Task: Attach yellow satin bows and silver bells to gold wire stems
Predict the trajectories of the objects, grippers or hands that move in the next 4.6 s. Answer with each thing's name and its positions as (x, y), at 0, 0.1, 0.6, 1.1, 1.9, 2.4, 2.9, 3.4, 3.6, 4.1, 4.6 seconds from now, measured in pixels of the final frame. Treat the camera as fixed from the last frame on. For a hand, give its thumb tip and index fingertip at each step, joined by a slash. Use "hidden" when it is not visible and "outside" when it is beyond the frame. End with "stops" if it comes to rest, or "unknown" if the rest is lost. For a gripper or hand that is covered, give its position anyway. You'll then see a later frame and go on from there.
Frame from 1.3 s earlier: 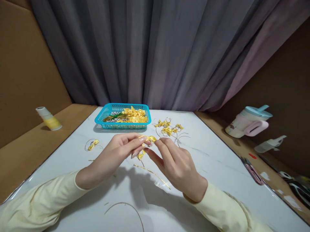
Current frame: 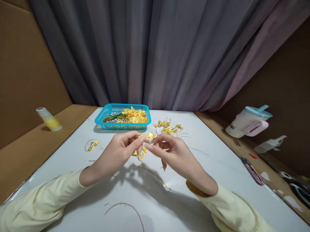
yellow satin bow with silver bell and gold wire: (151, 137) (151, 139) (150, 136) (152, 135) (157, 150) (158, 155) (154, 138) (154, 139) (155, 140) (154, 139) (143, 163)
left hand: (146, 136)/(140, 151) (146, 136)/(140, 152) (144, 140)/(145, 147) (146, 135)/(144, 148) (152, 146)/(154, 156) (155, 151)/(155, 164) (146, 142)/(149, 147) (147, 145)/(150, 151) (147, 145)/(152, 151) (148, 137)/(151, 139) (151, 156)/(154, 158)
right hand: (147, 145)/(155, 150) (147, 148)/(155, 146) (151, 139)/(156, 154) (155, 137)/(153, 141) (167, 133)/(163, 126) (173, 131)/(171, 122) (155, 146)/(155, 151) (152, 144)/(157, 152) (152, 145)/(157, 152) (157, 138)/(162, 147) (150, 158)/(151, 157)

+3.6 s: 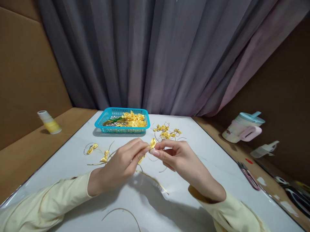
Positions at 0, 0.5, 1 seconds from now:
yellow satin bow with silver bell and gold wire: (153, 144) (153, 143) (141, 167)
left hand: (146, 148)/(150, 155) (147, 141)/(150, 143) (149, 160)/(152, 162)
right hand: (150, 149)/(155, 155) (155, 142)/(161, 151) (149, 162)/(150, 161)

